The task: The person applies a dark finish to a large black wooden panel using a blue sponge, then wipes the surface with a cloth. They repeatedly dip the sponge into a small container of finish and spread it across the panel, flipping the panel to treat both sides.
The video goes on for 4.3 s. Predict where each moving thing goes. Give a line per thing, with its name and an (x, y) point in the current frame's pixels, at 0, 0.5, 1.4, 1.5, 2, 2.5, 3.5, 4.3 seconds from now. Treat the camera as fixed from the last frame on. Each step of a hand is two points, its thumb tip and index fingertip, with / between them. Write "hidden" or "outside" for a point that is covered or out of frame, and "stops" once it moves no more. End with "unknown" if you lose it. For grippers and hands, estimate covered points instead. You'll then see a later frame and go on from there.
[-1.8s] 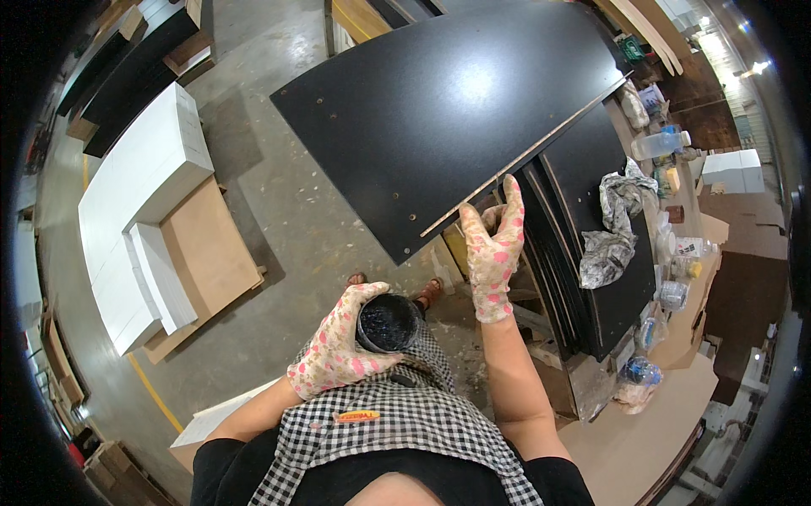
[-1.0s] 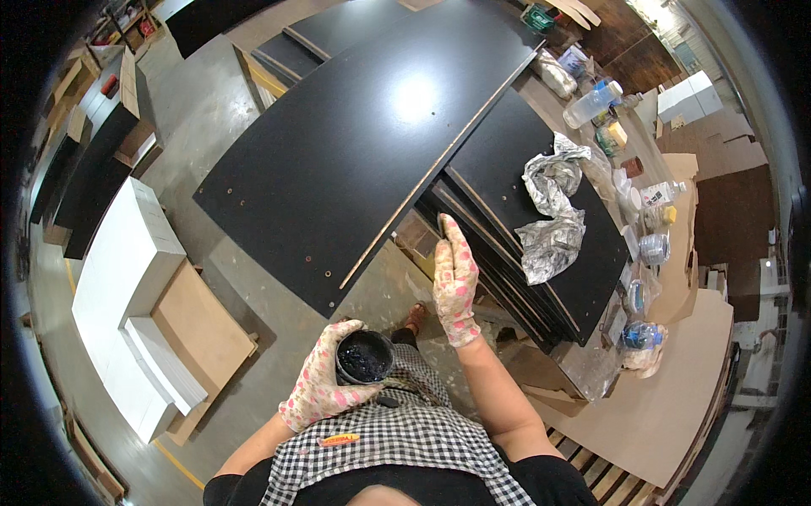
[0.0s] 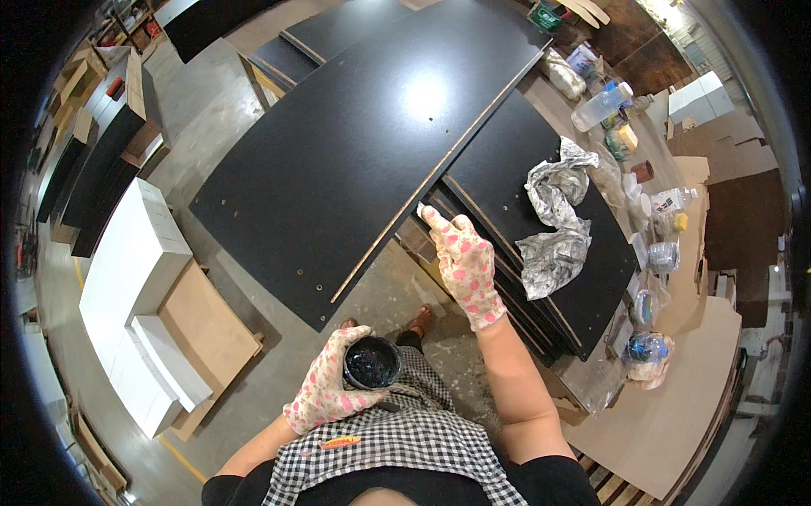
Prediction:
small cup of black finish: (371, 364) (370, 366) (365, 370) (368, 367) (515, 315) (638, 239) (612, 209) hidden
small metal scraper blade: hidden hidden (455, 218) (473, 236) (578, 284) (635, 313) (616, 322) (619, 323)
crumpled clear plastic bag: (608, 175) (608, 175) (608, 175) (608, 175) (608, 175) (608, 175) (618, 168) (636, 209)
left hand: (383, 397)/(366, 332) (385, 401)/(365, 334) (378, 407)/(363, 336) (380, 402)/(366, 330) (517, 354)/(523, 282) (637, 269)/(641, 223) (607, 174)/(609, 168) (618, 229)/(629, 227)
right hand: (439, 237)/(428, 209) (444, 234)/(427, 206) (458, 232)/(454, 212) (486, 247)/(472, 237) (556, 334)/(569, 309) (631, 332)/(637, 312) (614, 332)/(617, 320) (617, 335)/(621, 322)

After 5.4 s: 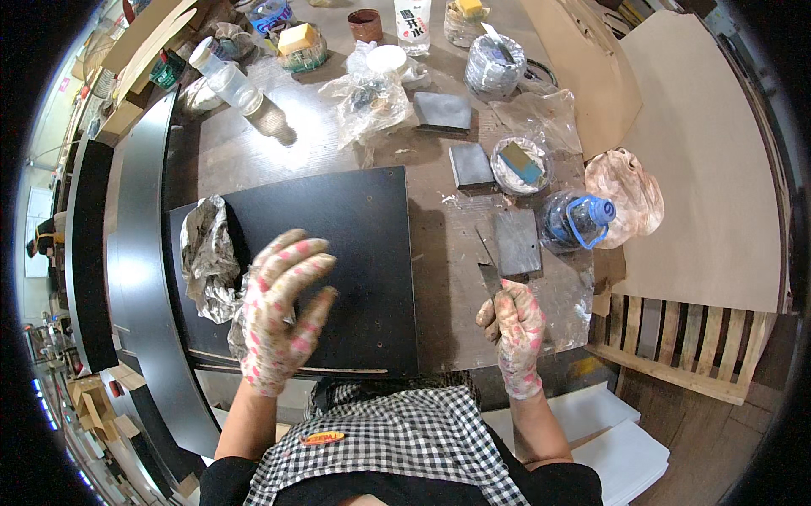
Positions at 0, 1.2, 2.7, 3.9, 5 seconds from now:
large black wooden panel: (142, 259) (142, 259) (142, 259) (179, 341) (174, 333)
stained grey-white rag: (213, 263) (333, 325) (226, 345) (202, 449) (234, 469)
left hand: (325, 294)/(328, 262) (312, 286)/(324, 283) (220, 415)/(221, 402) (196, 442)/(196, 430) (196, 435)/(198, 422)
right hand: (503, 296)/(495, 283) (370, 329)/(353, 308) (282, 330)/(263, 293) (226, 433)/(213, 423) (249, 443)/(227, 433)

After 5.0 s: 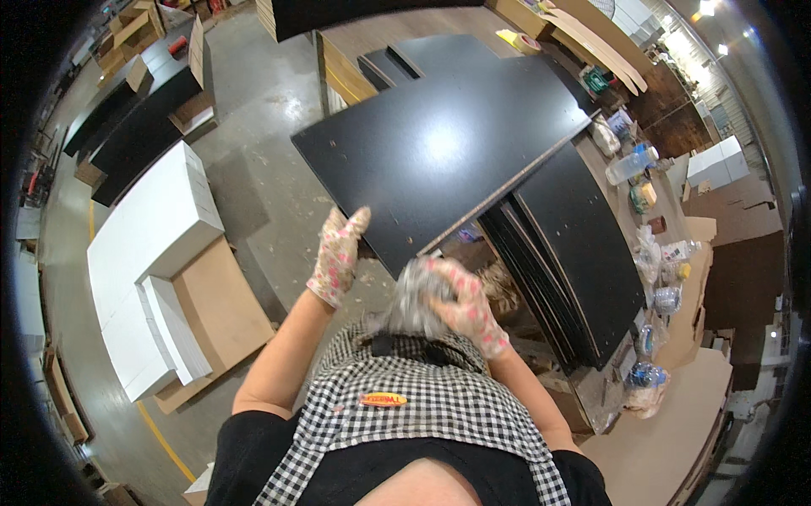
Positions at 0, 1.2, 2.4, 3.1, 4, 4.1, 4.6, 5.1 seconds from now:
large black wooden panel: (444, 145) (515, 201) (520, 185) (495, 240) (377, 37) (359, 14) outside outside
stained grey-white rag: (418, 297) hidden (464, 278) (481, 327) (398, 100) (372, 65) (362, 18) (373, 10)
left hand: (365, 207)/(367, 203) (480, 355)/(457, 355) (434, 71)/(431, 48) (373, 85)/(365, 99) (222, 50)/(219, 59) (206, 46)/(202, 61) (209, 40)/(203, 51) (244, 15)/(239, 23)
right hand: (431, 294)/(431, 263) (493, 362)/(495, 346) (499, 278)/(488, 274) (518, 317)/(508, 312) (428, 77)/(417, 85) (402, 42)/(386, 47) outside/(360, 4) outside

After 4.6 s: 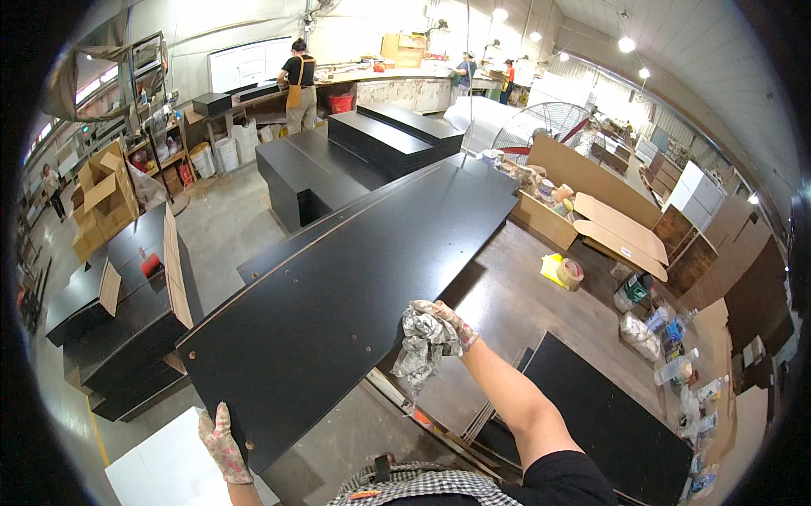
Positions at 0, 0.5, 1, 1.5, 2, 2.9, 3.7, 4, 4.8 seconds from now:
large black wooden panel: (361, 285) (375, 251) (379, 256) (375, 259) (467, 271) (467, 271) (467, 271) (467, 271) hidden
stained grey-white rag: (422, 342) (417, 300) (442, 390) (468, 444) (508, 462) (631, 398) (601, 379) (520, 436) (632, 458)
left hand: (220, 402)/(212, 398) (247, 341)/(239, 337) (272, 319)/(249, 311) (275, 311)/(255, 309) (288, 320)/(262, 288) (524, 362)/(518, 344) (466, 348)/(458, 324) (499, 332)/(496, 313) (631, 407)/(638, 394)
right hand: (426, 308)/(407, 307) (421, 264)/(417, 271) (444, 352)/(435, 354) (476, 408)/(471, 416) (533, 428)/(523, 434) (611, 410)/(631, 396) (589, 399)/(600, 381) (531, 477)/(533, 454) (621, 484)/(635, 471)

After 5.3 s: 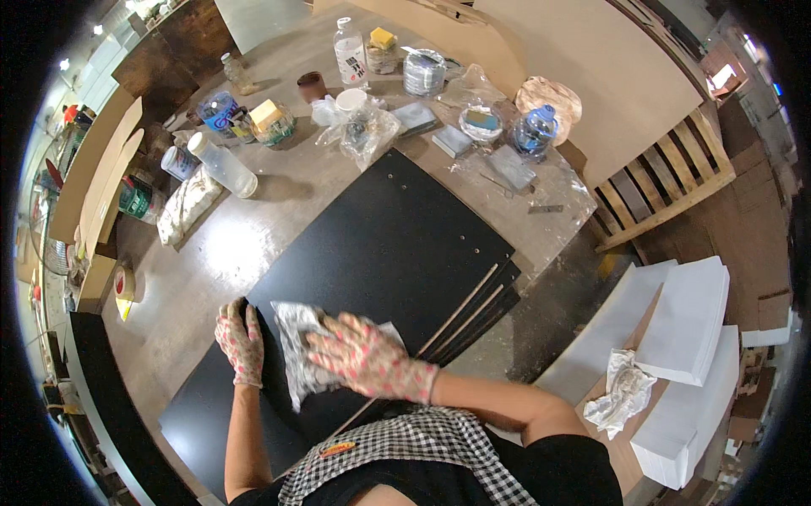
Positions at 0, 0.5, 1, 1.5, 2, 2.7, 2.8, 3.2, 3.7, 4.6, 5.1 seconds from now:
stained grey-white rag: (304, 348) (331, 233) (533, 226) (350, 278) (418, 260) (427, 287) (429, 287) (428, 288) (431, 290) (421, 300) (416, 302)
blue and tan sponge: (482, 120) (482, 120) (482, 120) (482, 120) (474, 122) (449, 168) (431, 157) (437, 163) (445, 176) (505, 217) (500, 221)
left hand: (248, 308)/(240, 300) (252, 313)/(243, 304) (255, 309)/(250, 301) (336, 257)/(325, 240) (414, 273)/(409, 256) (424, 299)/(420, 277) (425, 300)/(420, 278) (428, 305)/(424, 279) (429, 301)/(423, 283) (416, 306)/(411, 286) (406, 301)/(401, 283)
right hand: (334, 375)/(313, 350) (351, 288)/(335, 273) (528, 255)/(534, 240) (432, 272)/(421, 222) (482, 130)/(478, 115) (452, 179)/(439, 159) (445, 171)/(434, 148) (454, 183)/(443, 161) (460, 193)/(452, 173) (514, 237)/(502, 212) (518, 246)/(512, 223)

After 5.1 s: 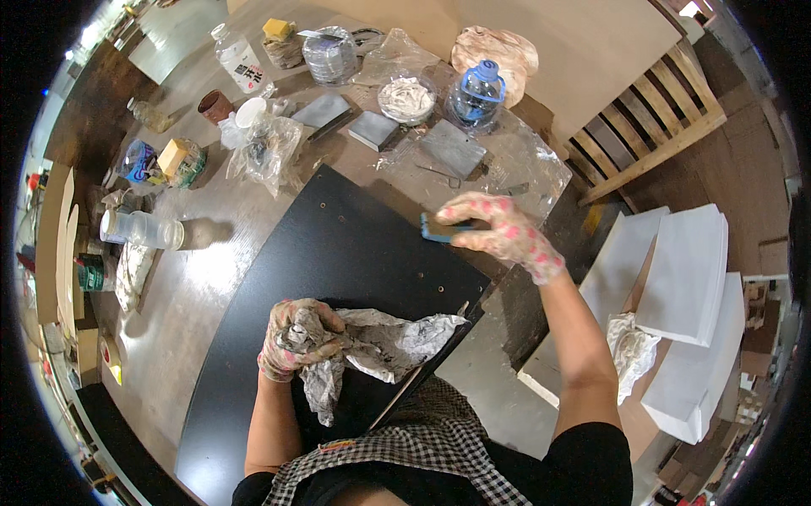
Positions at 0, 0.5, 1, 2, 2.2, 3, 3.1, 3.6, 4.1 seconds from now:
stained grey-white rag: (355, 345) (354, 345) (352, 350) (356, 352) (355, 349) (357, 349) (357, 350) (352, 338) (223, 320)
blue and tan sponge: (440, 229) (507, 278) (446, 233) (460, 250) (428, 228) (415, 213) (386, 204) (491, 292) (436, 392)
left hand: (343, 345)/(333, 327) (342, 345)/(333, 326) (347, 352)/(334, 334) (353, 359)/(341, 339) (354, 359)/(341, 337) (357, 356)/(345, 335) (351, 354)/(339, 334) (332, 329)/(328, 311) (205, 308)/(193, 296)
right hand: (470, 254)/(458, 227) (517, 295)/(509, 267) (466, 255)/(455, 233) (484, 269)/(467, 246) (463, 248)/(447, 227) (451, 236)/(433, 212) (419, 222)/(404, 201) (498, 314)/(499, 287) (434, 377)/(439, 360)

